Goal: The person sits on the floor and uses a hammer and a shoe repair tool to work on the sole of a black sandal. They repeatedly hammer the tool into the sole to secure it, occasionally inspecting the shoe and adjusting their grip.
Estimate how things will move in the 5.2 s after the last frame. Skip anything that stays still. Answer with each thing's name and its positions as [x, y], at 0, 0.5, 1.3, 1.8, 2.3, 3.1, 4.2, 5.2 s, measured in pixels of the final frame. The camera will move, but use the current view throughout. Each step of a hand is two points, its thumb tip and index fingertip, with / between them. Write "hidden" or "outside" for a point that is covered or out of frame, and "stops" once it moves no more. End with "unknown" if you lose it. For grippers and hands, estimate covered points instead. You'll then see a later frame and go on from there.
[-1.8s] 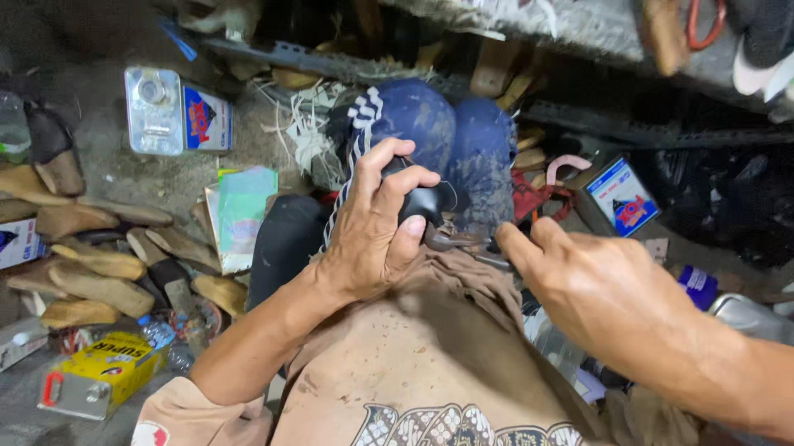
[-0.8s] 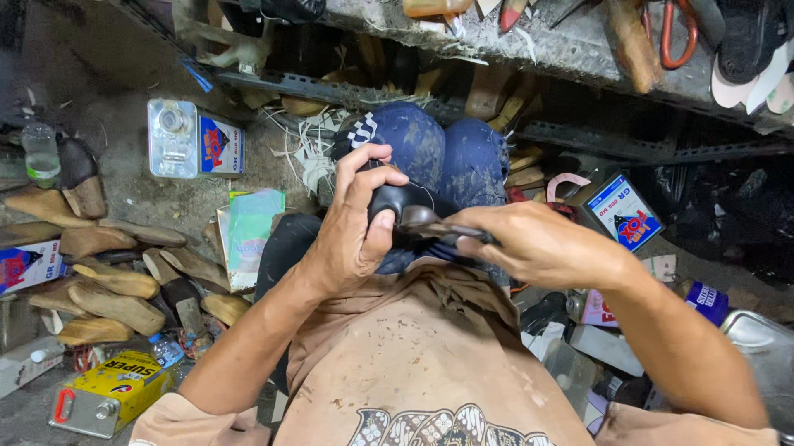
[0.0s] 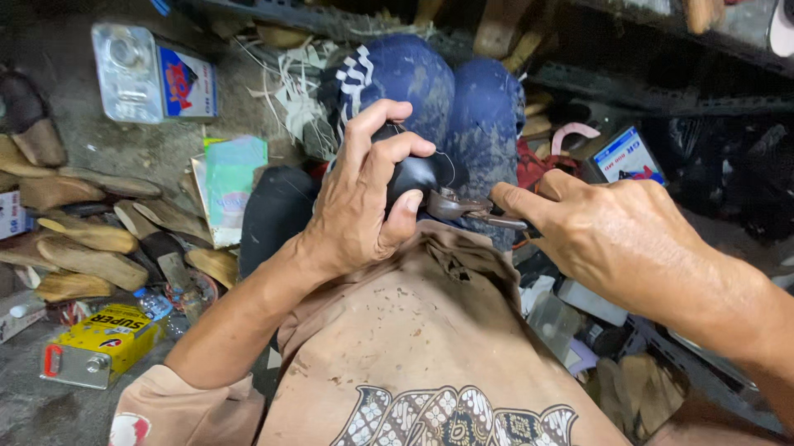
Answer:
black sandal on wooden last: [409, 173] [411, 184] [422, 181] [424, 171] [433, 170] [426, 163] [410, 155] [471, 140]
metal pincers with black handles: [484, 216] [476, 237] [465, 238] [451, 212] [438, 234] [476, 245] stops
cobbler's hammer with wooden handle: [703, 12] hidden hidden hidden hidden outside [552, 147] [516, 166]
left hand: [416, 196]/[425, 146] [418, 205]/[434, 168] [415, 206]/[426, 164] [408, 186]/[418, 149] [407, 191]/[418, 150] [442, 167]/[436, 113] [452, 169]/[407, 42] [452, 140]/[437, 112]
right hand: [538, 229]/[504, 186] [502, 250]/[502, 221] [506, 252]/[487, 217] [469, 234]/[449, 197] [445, 242]/[441, 216] outside [518, 173]/[506, 157] [501, 194]/[494, 171]

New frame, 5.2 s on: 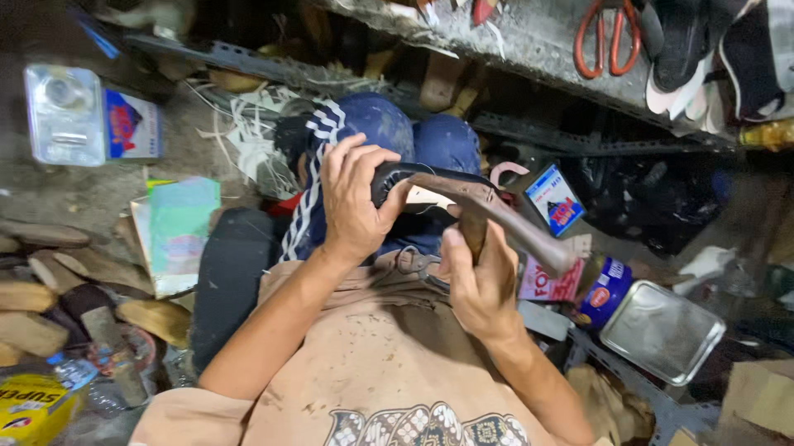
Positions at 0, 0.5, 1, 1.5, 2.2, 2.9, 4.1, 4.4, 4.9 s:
black sandal on wooden last: [428, 183] [425, 182] [420, 184] [413, 188] [393, 183] [397, 197] [382, 206] [368, 211] [350, 206]
cobbler's hammer with wooden handle: [484, 213] [449, 217] [441, 220] [481, 206] [460, 193] [520, 214] [531, 209] [487, 216] [467, 218]
left hand: [412, 184]/[397, 159] [409, 185]/[388, 160] [407, 184]/[384, 161] [399, 178]/[391, 151] [335, 158]/[388, 159] [439, 203]/[413, 163] [418, 231]/[390, 134] [406, 236]/[380, 139] [379, 242]/[355, 150]
right hand: [461, 231]/[453, 212] [417, 221]/[422, 214] [416, 224]/[429, 228] [465, 237]/[469, 195] [429, 212]/[436, 230] [501, 222]/[492, 204] [486, 216]/[486, 244] [470, 221]/[462, 217] [432, 238]/[443, 280]

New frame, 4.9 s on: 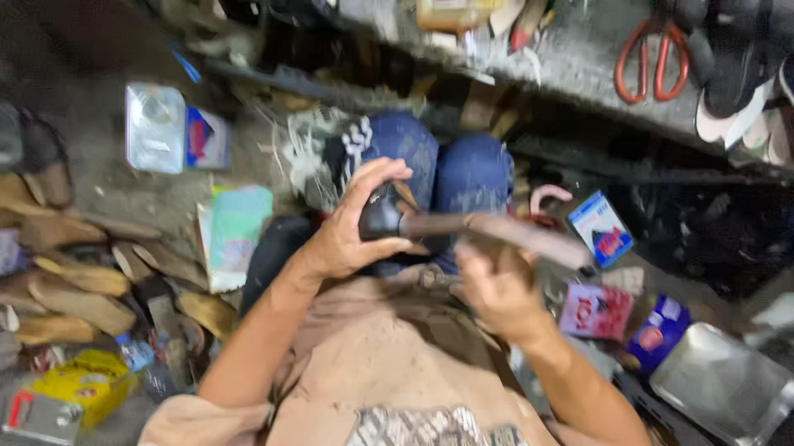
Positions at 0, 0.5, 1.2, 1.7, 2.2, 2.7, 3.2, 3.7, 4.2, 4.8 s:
black sandal on wooden last: [386, 213] [397, 238] [374, 231] [412, 229] [439, 189] [462, 194] [464, 194] [466, 196] [434, 210] [346, 171]
cobbler's hammer with wooden handle: [496, 233] [536, 210] [695, 310] [554, 239] [585, 232] [631, 204] [589, 144] [583, 220] [614, 150] [646, 76]
left hand: [409, 249]/[394, 163] [364, 181]/[402, 162] [334, 150]/[368, 136] [401, 186]/[422, 151] [418, 238]/[406, 170] [451, 227]/[445, 193] [451, 223]/[445, 192] [453, 223]/[447, 192] [461, 272]/[461, 250] [309, 157]/[352, 117]
right hand: [460, 249]/[468, 291] [505, 214]/[496, 248] [765, 316]/[695, 286] [526, 246]/[503, 297] [559, 230]/[553, 230] [604, 212]/[584, 215] [561, 152]/[564, 168] [530, 204]/[530, 195] [603, 120]/[612, 101] [492, 149]/[497, 123]

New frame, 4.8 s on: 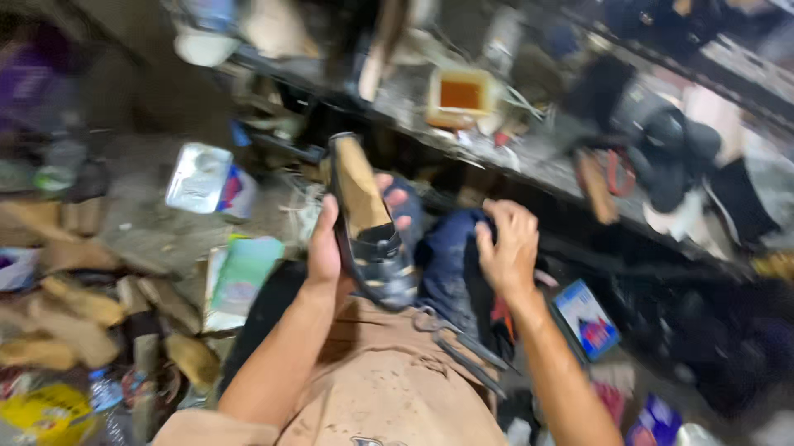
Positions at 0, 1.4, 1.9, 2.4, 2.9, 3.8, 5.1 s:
black sandal on wooden last: [366, 223] [421, 184] [430, 204] [430, 283] [432, 252] [437, 242] [491, 248]
left hand: [342, 203]/[378, 182] [380, 136]/[454, 147] [385, 141]/[480, 153] [446, 248]/[492, 269] [482, 294]/[488, 250] [483, 266]/[491, 247] [493, 251]/[506, 236]
right hand: [485, 227]/[490, 206] [454, 240]/[454, 228] [455, 242]/[455, 228] [500, 286]/[529, 224] [484, 280]/[496, 244] [489, 270]/[496, 244] [497, 299]/[523, 231]

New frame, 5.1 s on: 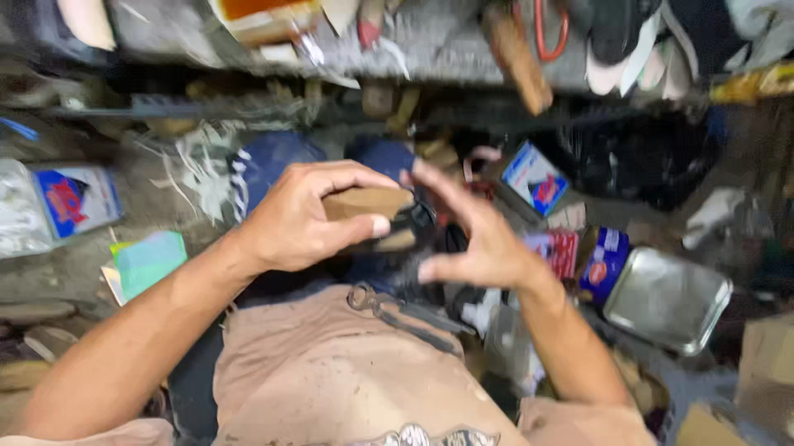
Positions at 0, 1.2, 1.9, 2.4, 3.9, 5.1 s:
black sandal on wooden last: [378, 217] [332, 301] [296, 205] [312, 188] [342, 271] [363, 310]
cobbler's hammer with wooden handle: [515, 52] [515, 52] [513, 52] [586, 59] [488, 209] [517, 353]
left hand: [381, 224]/[394, 191] [282, 313]/[345, 275] [372, 226]/[348, 181] [376, 216]/[370, 187] [334, 197]/[352, 238] [365, 238]/[369, 280]
right hand: [410, 267]/[419, 162] [369, 305]/[364, 266] [501, 56]/[521, 37] [548, 91]/[553, 74] [477, 231]/[468, 224] [479, 336]/[476, 340]

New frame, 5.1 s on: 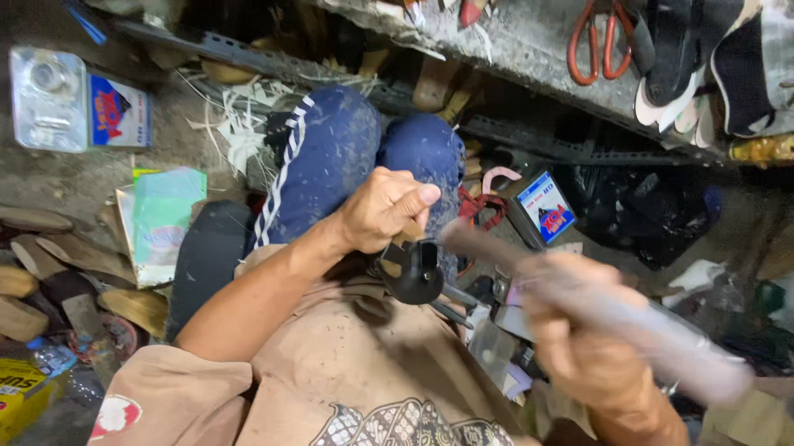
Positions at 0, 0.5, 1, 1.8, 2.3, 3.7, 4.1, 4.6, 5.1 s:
black sandal on wooden last: [412, 264] [414, 259] [429, 252] [433, 192] [416, 191] [437, 216] [436, 203] [433, 209] [434, 215]
metal pincers with black handles: [454, 304] [454, 304] [454, 304] [454, 304] [455, 304] [509, 292] [462, 277] [481, 294] [497, 287]
cobbler's hammer with wooden handle: [583, 304] [496, 227] [510, 223] [557, 28] [573, 85] hidden hidden hidden hidden
left hand: [437, 193]/[418, 241] [435, 184]/[424, 225] [447, 176]/[426, 215] [447, 220]/[431, 179] [421, 203]/[411, 180] [437, 228]/[444, 219] [428, 206]/[436, 200] [429, 211]/[439, 203] [429, 226]/[442, 217]
right hand: [534, 295]/[524, 304] [441, 248]/[456, 221] [469, 244]/[474, 221] [518, 124]/[524, 119] [451, 320]/[451, 316] [488, 302]/[460, 294] [439, 312]/[441, 311] [478, 313]/[444, 305] [484, 308]/[466, 297]

